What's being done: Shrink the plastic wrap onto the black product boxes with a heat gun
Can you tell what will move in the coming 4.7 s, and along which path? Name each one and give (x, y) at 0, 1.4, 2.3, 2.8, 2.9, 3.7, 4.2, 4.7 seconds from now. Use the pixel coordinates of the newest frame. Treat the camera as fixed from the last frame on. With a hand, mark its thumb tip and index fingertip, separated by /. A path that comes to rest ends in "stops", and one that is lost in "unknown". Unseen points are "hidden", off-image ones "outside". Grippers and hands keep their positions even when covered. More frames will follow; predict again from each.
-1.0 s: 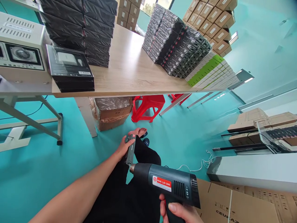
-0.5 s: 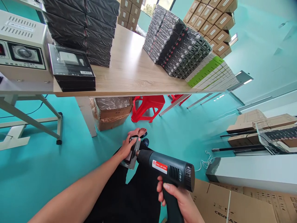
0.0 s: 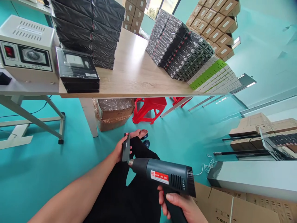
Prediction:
dark teal heat gun: (167, 177) (173, 173) (166, 162) (162, 163) (157, 172) (166, 170) (159, 182) (165, 169)
black product box in plastic wrap: hidden (131, 149) (132, 155) (131, 155) (133, 150) (132, 152) (131, 149) (130, 145)
right hand: (168, 192)/(160, 186) (171, 182)/(163, 178) (161, 173)/(155, 170) (159, 177)/(154, 172) (156, 186)/(152, 183) (165, 182)/(159, 179) (162, 195)/(156, 191) (161, 181)/(155, 176)

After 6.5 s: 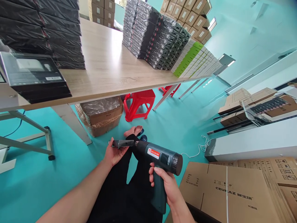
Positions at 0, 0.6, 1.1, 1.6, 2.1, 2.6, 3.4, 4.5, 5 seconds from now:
dark teal heat gun: (159, 159) (160, 160) (165, 167) (163, 169) (158, 168) (167, 156) (155, 174) (159, 171) (156, 174)
black product box in plastic wrap: (123, 144) (121, 144) (121, 144) (122, 146) (123, 146) (127, 152) (125, 151) (121, 148) (121, 148)
left hand: (114, 138)/(121, 140) (116, 140)/(120, 139) (117, 146)/(119, 142) (117, 146)/(118, 143) (120, 146)/(121, 145) (124, 147)/(127, 142) (122, 146)/(123, 143) (117, 144)/(117, 143) (117, 143)/(117, 143)
right hand: (156, 169)/(151, 166) (158, 169)/(153, 166) (163, 178)/(157, 174) (160, 181)/(155, 178) (157, 182)/(151, 178) (164, 165)/(159, 161) (157, 188)/(152, 187) (160, 187)/(154, 185) (155, 189)/(149, 185)

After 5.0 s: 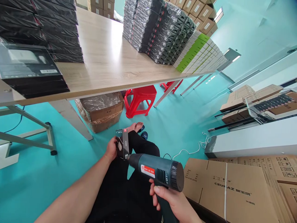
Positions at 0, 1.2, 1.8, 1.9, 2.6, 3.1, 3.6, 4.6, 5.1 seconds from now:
dark teal heat gun: (157, 171) (169, 159) (166, 149) (162, 147) (148, 153) (153, 168) (160, 157) (165, 162) (165, 157)
black product box in plastic wrap: (123, 144) (124, 146) (126, 149) (125, 150) (123, 151) (124, 147) (123, 143) stops
left hand: (119, 140)/(119, 139) (122, 136)/(132, 138) (126, 139)/(134, 142) (125, 138)/(133, 142) (123, 138)/(128, 140) (121, 138)/(128, 139) (119, 135)/(124, 137) (117, 135)/(123, 138) (120, 140)/(123, 137)
right hand: (157, 186)/(150, 182) (169, 166)/(161, 164) (165, 155)/(158, 154) (161, 156)/(155, 155) (149, 168)/(145, 167) (157, 180)/(152, 177) (158, 171)/(152, 169) (164, 171)/(158, 168) (163, 165)/(158, 162)

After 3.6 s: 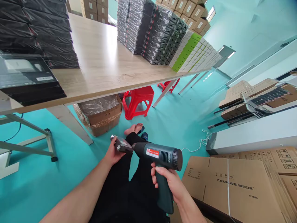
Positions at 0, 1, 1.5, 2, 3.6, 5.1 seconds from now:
dark teal heat gun: (159, 157) (164, 160) (164, 156) (163, 165) (163, 159) (154, 170)
black product box in plastic wrap: (122, 145) (124, 143) (124, 144) hidden (125, 152) (120, 146)
right hand: (157, 170)/(151, 168) (162, 170)/(157, 168) (162, 164)/(157, 162) (163, 177)/(157, 175) (161, 174)/(155, 171) (156, 186)/(152, 185)

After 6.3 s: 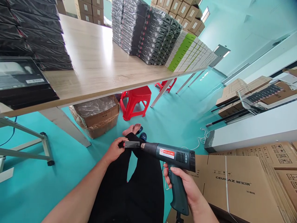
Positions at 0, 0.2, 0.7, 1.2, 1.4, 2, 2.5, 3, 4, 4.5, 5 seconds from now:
dark teal heat gun: (171, 159) (169, 157) (157, 159) (158, 155) (148, 160) (159, 155) (156, 153) (161, 156) (153, 155) (151, 174) (155, 163)
black product box in plastic wrap: (132, 144) (132, 145) (126, 147) (130, 146) (123, 147) (128, 146) (128, 144) (125, 145) (120, 152) (117, 150) (117, 151)
left hand: (123, 148)/(129, 141) (123, 148)/(129, 142) (123, 150)/(130, 144) (123, 148)/(129, 143) (124, 149)/(129, 143) (121, 148)/(126, 141) (121, 148)/(126, 141) (120, 148)/(124, 141) (115, 147)/(116, 144) (111, 145)/(112, 142) unknown
right hand: (171, 167)/(165, 165) (170, 166)/(164, 164) (155, 170)/(149, 167) (155, 167)/(151, 165) (150, 171)/(146, 168) (155, 163)/(152, 162) (154, 163)/(151, 162) (157, 163)/(153, 162) (151, 169)/(146, 166) (152, 188)/(146, 185) (156, 177)/(150, 174)

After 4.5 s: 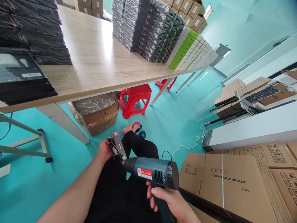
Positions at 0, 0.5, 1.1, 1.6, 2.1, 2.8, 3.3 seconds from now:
dark teal heat gun: (152, 173) (156, 161) (150, 143) (152, 155) (142, 157) (156, 155) (154, 164)
black product box in plastic wrap: (117, 147) (117, 149) (117, 151) (115, 146) (111, 143) (113, 142) (113, 144)
right hand: (153, 186)/(147, 183) (157, 175)/(151, 173) (148, 157)/(145, 156) (149, 168)/(145, 166) (142, 168)/(138, 164) (155, 164)/(149, 162) (152, 175)/(147, 172)

